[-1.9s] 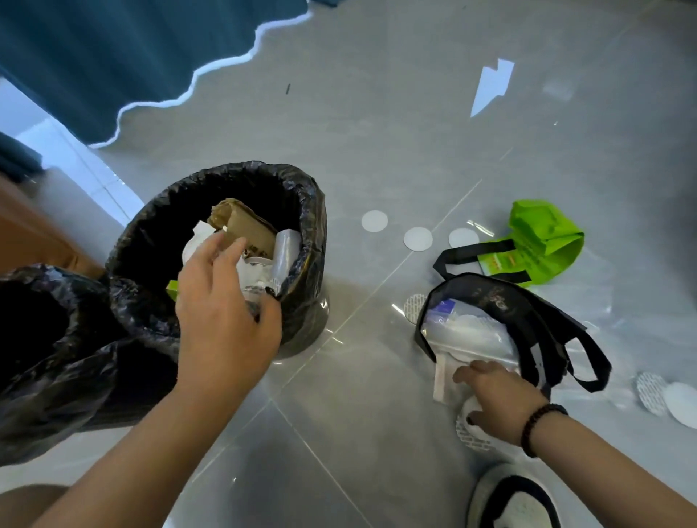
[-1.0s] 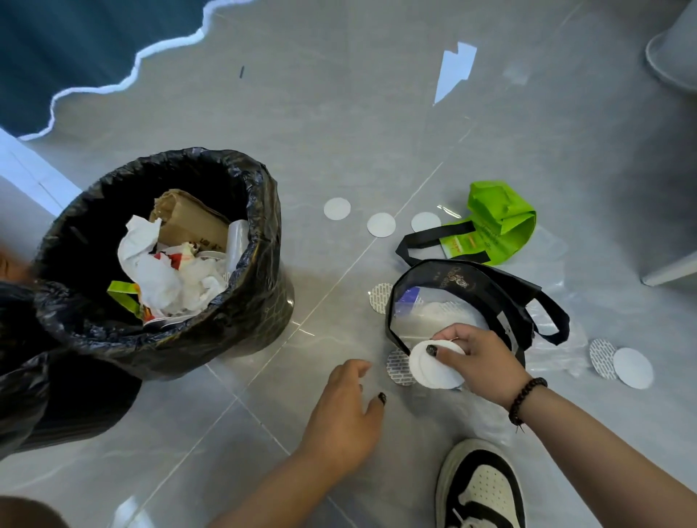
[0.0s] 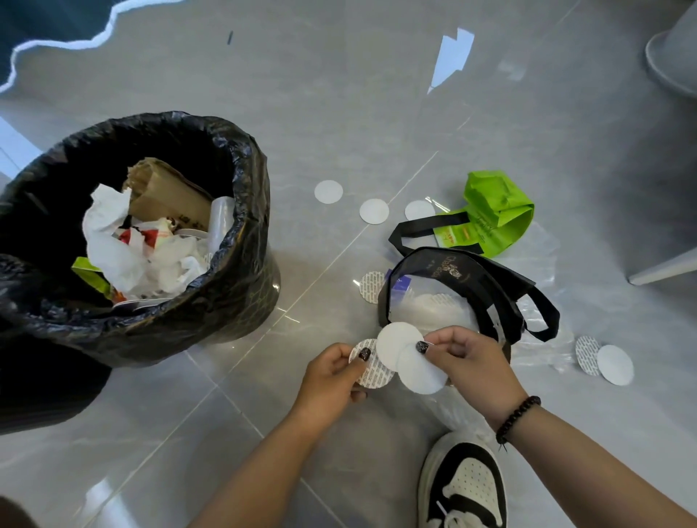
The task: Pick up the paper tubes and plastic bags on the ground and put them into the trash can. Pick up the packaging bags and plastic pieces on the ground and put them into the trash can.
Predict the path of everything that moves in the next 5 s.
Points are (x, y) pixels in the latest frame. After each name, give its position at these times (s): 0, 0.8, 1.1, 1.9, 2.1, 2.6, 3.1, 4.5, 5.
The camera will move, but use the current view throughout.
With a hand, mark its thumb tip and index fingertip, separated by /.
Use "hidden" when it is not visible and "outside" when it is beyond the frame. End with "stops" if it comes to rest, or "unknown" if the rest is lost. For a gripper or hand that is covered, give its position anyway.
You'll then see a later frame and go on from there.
black tote bag: (474, 283) (470, 287) (438, 286) (241, 207) (274, 243) (318, 302) (348, 369) (356, 358) (344, 357)
small stack of white discs: (412, 357) (134, 225) (78, 229) hidden hidden hidden hidden hidden hidden
disc with printed backing: (370, 364) (71, 228) (30, 238) (84, 252) (95, 254) (122, 261) stops
left hand: (363, 361)/(369, 360) (118, 225)/(96, 204) (51, 239)/(37, 222) (142, 108)/(113, 42) (172, 104)/(144, 22) (270, 92)/(276, 70) (334, 128)/(359, 163) (318, 157)/(401, 221) (261, 212)/(278, 136)
right hand: (422, 348)/(422, 346) (384, 331)/(367, 328) (350, 342)/(343, 313) (227, 96)/outside (219, 157)/outside (318, 200)/(293, 59) (396, 217)/(381, 141) (382, 244)/(396, 185) (279, 271)/(299, 169)

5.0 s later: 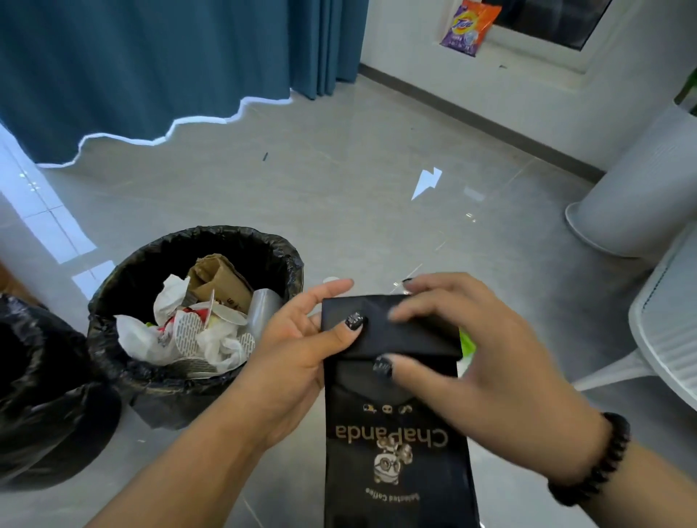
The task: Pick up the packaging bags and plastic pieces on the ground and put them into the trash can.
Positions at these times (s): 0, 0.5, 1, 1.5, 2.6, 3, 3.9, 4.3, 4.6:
black tote bag: (394, 414) (400, 409) (387, 401) (385, 385) (400, 361) (400, 339) (225, 282) (224, 319) (260, 333)
left hand: (359, 329)/(358, 284) (374, 317)/(381, 313) (379, 336)/(356, 278) (359, 315)/(388, 330) (385, 315)/(395, 306) (385, 326)/(391, 295) (222, 276)/(193, 225) (243, 326)/(218, 300) (262, 333)/(258, 335)
right hand: (388, 365)/(390, 317) (447, 323)/(454, 301) (454, 343)/(434, 302) (435, 342)/(422, 318) (442, 354)/(431, 331) (422, 349)/(428, 307) (336, 421)/(318, 331) (318, 414)/(321, 347) (325, 437)/(333, 346)

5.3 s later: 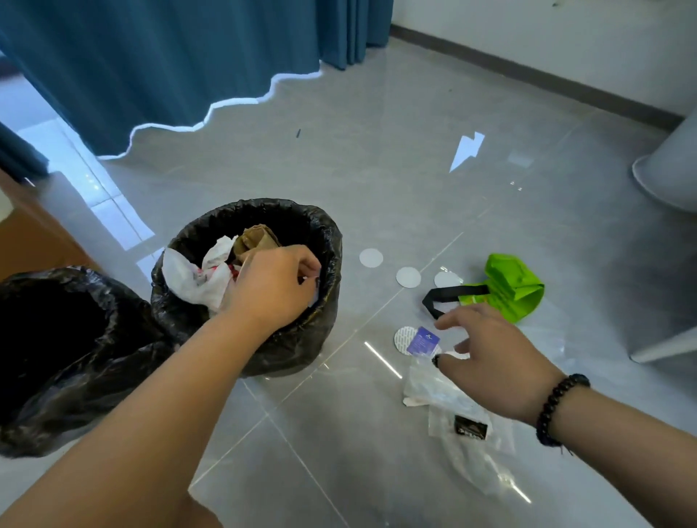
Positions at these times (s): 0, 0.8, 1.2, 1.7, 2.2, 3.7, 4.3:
black tote bag: (289, 297) (272, 295) stops
translucent plastic bag: (430, 383) (429, 382) (439, 358) (424, 311) (435, 252) (356, 219) (280, 275)
left hand: (310, 275)/(319, 265) (394, 359)/(406, 354) (413, 351)/(422, 350) (414, 280)/(410, 305) (426, 241)/(426, 231) (338, 191)/(331, 170) (279, 257)/(273, 264)
right hand: (432, 354)/(426, 324) (449, 411)/(451, 372) (460, 370)/(461, 385) (438, 321)/(429, 318) (464, 279)/(470, 254) (367, 244)/(378, 230) (349, 259)/(335, 255)

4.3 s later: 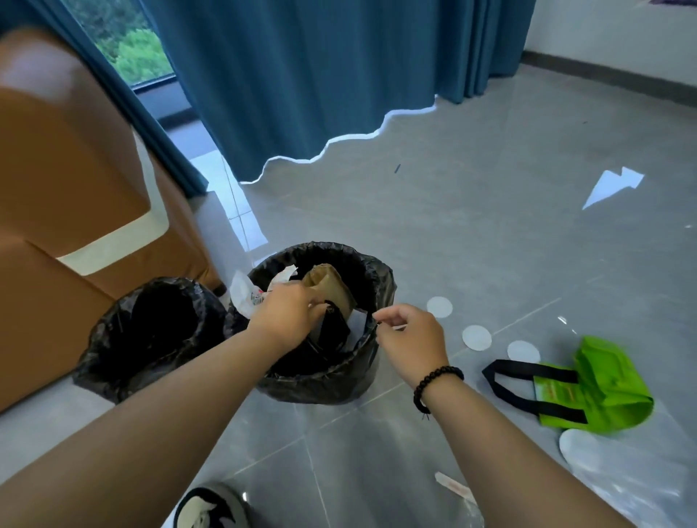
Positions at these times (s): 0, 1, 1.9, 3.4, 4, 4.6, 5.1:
green tote bag with black handles: (594, 389) (568, 394) (583, 388) (493, 353) (490, 337) (524, 306) (511, 289)
left hand: (323, 305)/(320, 309) (482, 362)/(493, 365) (513, 361)/(541, 360) (525, 284)/(496, 253) (516, 271)/(491, 215) (529, 256)/(532, 274) (515, 265)/(505, 235)
right hand: (383, 321)/(370, 315) (571, 373)/(564, 356) (602, 408)/(592, 375) (626, 285)/(625, 198) (609, 292)/(642, 247) (610, 287)/(661, 275) (593, 294)/(610, 215)

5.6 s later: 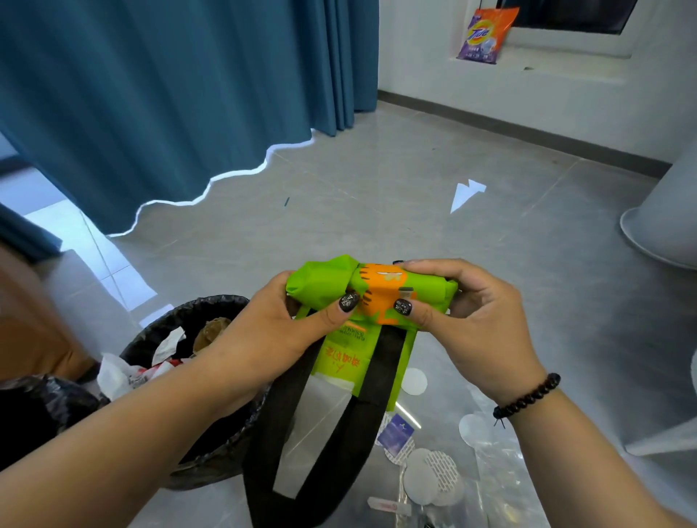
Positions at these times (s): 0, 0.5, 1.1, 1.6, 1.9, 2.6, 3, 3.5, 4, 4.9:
green tote bag with black handles: (365, 305) (339, 302) (379, 312) (375, 328) (363, 327) (250, 314) (216, 309) (254, 342) (267, 310) (267, 310)
left hand: (362, 301)/(342, 279) (328, 287)/(344, 306) (369, 309)/(370, 293) (365, 301)/(376, 311) (357, 316)/(375, 317) (244, 286)/(254, 303) (227, 301)/(200, 282) (263, 353)/(235, 328) (269, 349)/(255, 318) (283, 366)/(297, 320)
right hand: (406, 308)/(404, 272) (375, 307)/(366, 279) (411, 303)/(407, 279) (391, 358)/(383, 317) (414, 336)/(382, 307) (251, 350)/(251, 308) (265, 351)/(271, 314) (270, 360)/(277, 353) (359, 347)/(359, 342) (407, 391)/(408, 367)

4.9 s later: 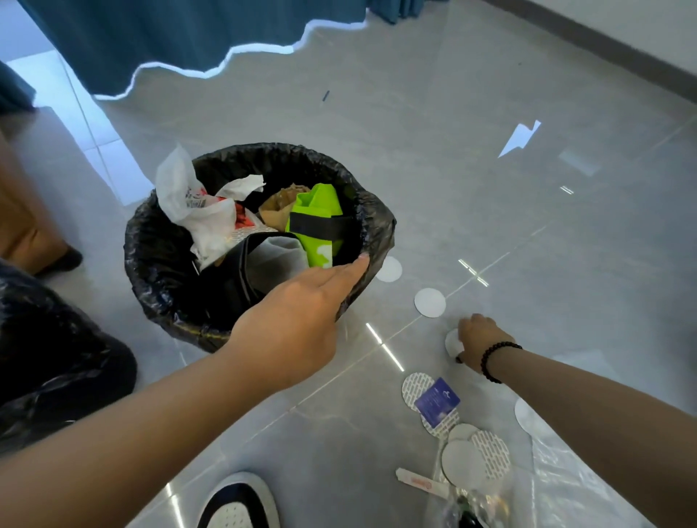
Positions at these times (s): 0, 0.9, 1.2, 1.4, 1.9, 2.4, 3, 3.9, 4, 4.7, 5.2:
plain white disc: (456, 344) (433, 302) (425, 295) (407, 273) (426, 226) (457, 155) (310, 253) (397, 256) stops
plain white disc: (430, 303) (424, 301) (415, 292) (397, 272) (417, 224) (447, 154) (307, 248) (394, 254) stops
plain white disc: (388, 269) (388, 269) (388, 269) (388, 269) (377, 290) (424, 148) (301, 222) (375, 237) stops
small purple packet: (437, 402) (437, 402) (437, 402) (437, 402) (437, 402) (437, 402) (437, 402) (428, 394) (423, 408) (444, 436) (438, 438)
disc with printed backing: (417, 390) (417, 390) (417, 390) (417, 390) (417, 390) (417, 390) (417, 390) (416, 390) (416, 392) (453, 416) (449, 422)
disc with printed backing: (441, 424) (441, 424) (441, 424) (441, 424) (441, 424) (441, 424) (441, 424) (433, 429) (433, 430) (489, 434) (482, 465)
left hand: (335, 303)/(366, 240) (320, 301)/(354, 243) (313, 299)/(353, 244) (310, 304)/(354, 247) (292, 301)/(344, 260) (304, 283)/(343, 258) (267, 296)/(280, 279) (368, 325)/(384, 282) (370, 345)/(387, 289) (437, 442)/(437, 418) (431, 428)/(450, 403)
right hand: (457, 354)/(461, 326) (427, 305)/(438, 291) (417, 299)/(430, 286) (392, 273)/(408, 260) (379, 282)/(394, 279) (444, 153)/(456, 139) (306, 219)/(304, 177) (417, 399)/(427, 370) (420, 400)/(428, 377) (485, 421)/(495, 411) (486, 468)/(486, 439)

